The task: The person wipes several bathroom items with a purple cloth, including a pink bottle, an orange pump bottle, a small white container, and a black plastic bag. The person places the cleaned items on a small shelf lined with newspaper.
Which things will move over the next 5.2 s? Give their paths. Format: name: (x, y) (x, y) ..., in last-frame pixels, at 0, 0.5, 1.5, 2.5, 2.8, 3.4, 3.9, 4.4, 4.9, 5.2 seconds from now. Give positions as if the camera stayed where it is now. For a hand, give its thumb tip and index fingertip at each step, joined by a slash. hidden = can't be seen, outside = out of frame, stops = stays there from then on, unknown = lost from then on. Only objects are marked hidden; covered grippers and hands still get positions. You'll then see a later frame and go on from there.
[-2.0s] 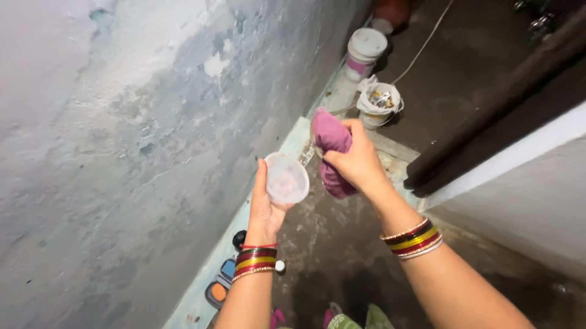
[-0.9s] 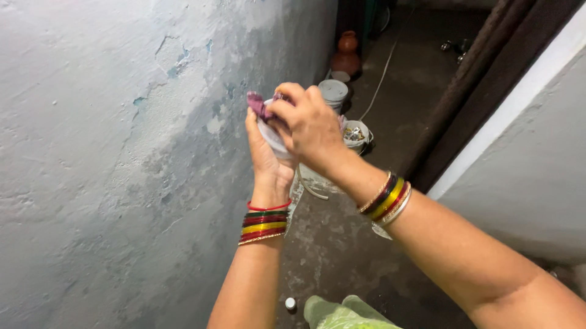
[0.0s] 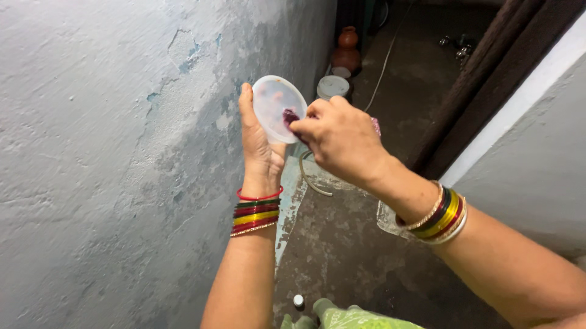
purple cloth: (291, 119) (297, 105) (390, 90) (493, 83) outside outside (570, 65) outside (571, 84) outside
small translucent white plastic container: (278, 109) (280, 100) (369, 91) (476, 74) (486, 78) (488, 81) (519, 101) (532, 85) (522, 111) (529, 89)
left hand: (242, 88)/(273, 84) (242, 81)/(272, 78) (342, 62)/(372, 67) (458, 43)/(487, 56) (454, 59)/(492, 56) (483, 76)/(494, 71) (507, 84)/(517, 84) (542, 87)/(537, 77) (521, 89)/(519, 107) (529, 95)/(518, 98)
right hand: (300, 134)/(293, 125) (304, 123)/(298, 113) (391, 103)/(388, 93) (507, 95)/(505, 79) (567, 51)/outside outside (562, 71)/(559, 53) (574, 96)/outside (567, 94)/(562, 68) (577, 96)/outside

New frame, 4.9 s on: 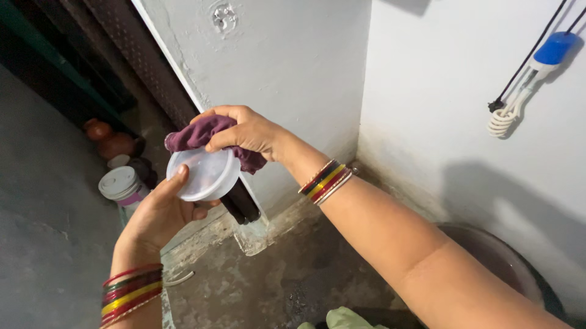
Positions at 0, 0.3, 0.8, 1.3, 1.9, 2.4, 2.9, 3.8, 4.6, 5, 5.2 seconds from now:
purple cloth: (209, 132) (228, 129) (216, 133) (224, 145) (267, 145) (303, 131) (317, 117) (323, 105) (324, 36) (293, 2) outside
small translucent white plastic container: (203, 173) (195, 149) (206, 171) (196, 158) (257, 184) (280, 159) (288, 138) (292, 127) (293, 76) (270, 47) (254, 19)
left hand: (180, 164)/(207, 163) (194, 160)/(203, 154) (188, 173)/(209, 179) (195, 167)/(196, 156) (231, 170)/(257, 172) (266, 165)/(271, 153) (264, 149)/(279, 145) (280, 131)/(288, 131) (275, 67)/(282, 70) (248, 23)/(256, 28) (219, 4)/(225, 7)
right hand: (210, 145)/(194, 123) (220, 139)/(234, 117) (210, 148)/(206, 126) (217, 154)/(231, 134) (266, 158)/(258, 138) (295, 144)/(301, 120) (307, 124)/(309, 108) (312, 109)/(313, 98) (308, 40)/(311, 23) (273, 37)/(284, 16) outside

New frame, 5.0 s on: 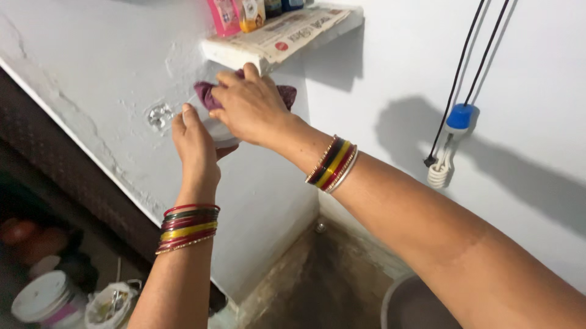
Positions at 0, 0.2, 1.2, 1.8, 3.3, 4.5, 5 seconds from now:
purple cloth: (224, 89) (222, 74) (322, 10) (339, 19) (338, 24) (330, 21) (334, 18)
small translucent white plastic container: (211, 123) (195, 103) outside (310, 2) (318, 1) outside outside
left hand: (187, 107)/(197, 109) (159, 95)/(167, 95) outside (318, 11)/outside (314, 5)/outside (299, 8)/(292, 15) (296, 17)/(282, 24)
right hand: (210, 117)/(218, 100) (223, 77)/(222, 65) outside (324, 8)/outside (323, 10)/outside (327, 1)/(338, 4) outside/(341, 2)

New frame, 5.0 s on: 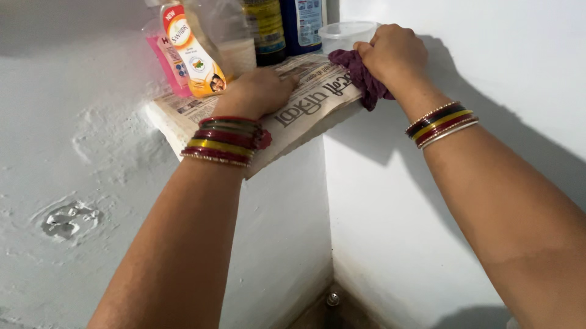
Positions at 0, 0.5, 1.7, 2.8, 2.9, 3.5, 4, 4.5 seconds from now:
purple cloth: (361, 76) (360, 76) (361, 72) (205, 101) (203, 100) (208, 101) (201, 102) (211, 95)
left hand: (295, 79)/(276, 85) (234, 73)/(234, 46) (332, 85)/(315, 63) (219, 115)/(219, 114) (218, 116)/(220, 113) (217, 120)/(219, 115) (213, 119)/(215, 110) (216, 117)/(215, 105)
right hand: (356, 47)/(374, 52) (356, 47)/(374, 52) (360, 41)/(376, 48) (205, 83)/(234, 93) (203, 82)/(231, 94) (208, 85)/(232, 92) (198, 81)/(226, 76) (215, 76)/(245, 88)

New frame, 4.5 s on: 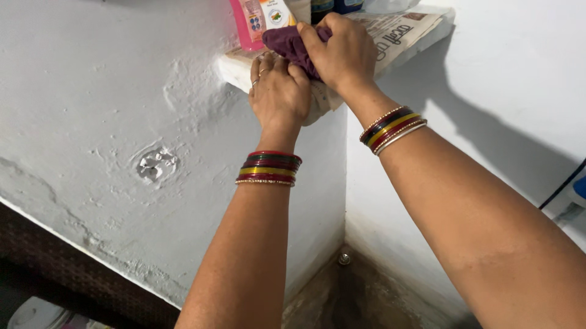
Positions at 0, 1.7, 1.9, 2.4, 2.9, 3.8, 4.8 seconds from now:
purple cloth: (291, 45) hidden (186, 212) outside outside outside outside
left hand: (291, 66)/(284, 57) outside outside outside outside outside outside

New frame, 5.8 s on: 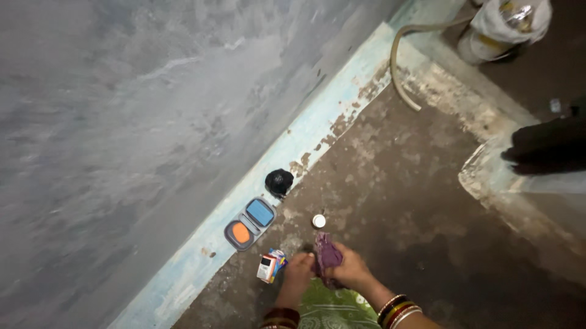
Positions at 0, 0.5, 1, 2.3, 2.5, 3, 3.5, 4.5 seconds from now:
purple cloth: (327, 255) (318, 207) (316, 210) outside hidden hidden hidden hidden
left hand: (311, 253)/(311, 256) (290, 201)/(280, 186) (277, 182)/(275, 169) unknown
right hand: (324, 274)/(330, 244) (312, 222)/(317, 200) (308, 224)/(315, 202) unknown

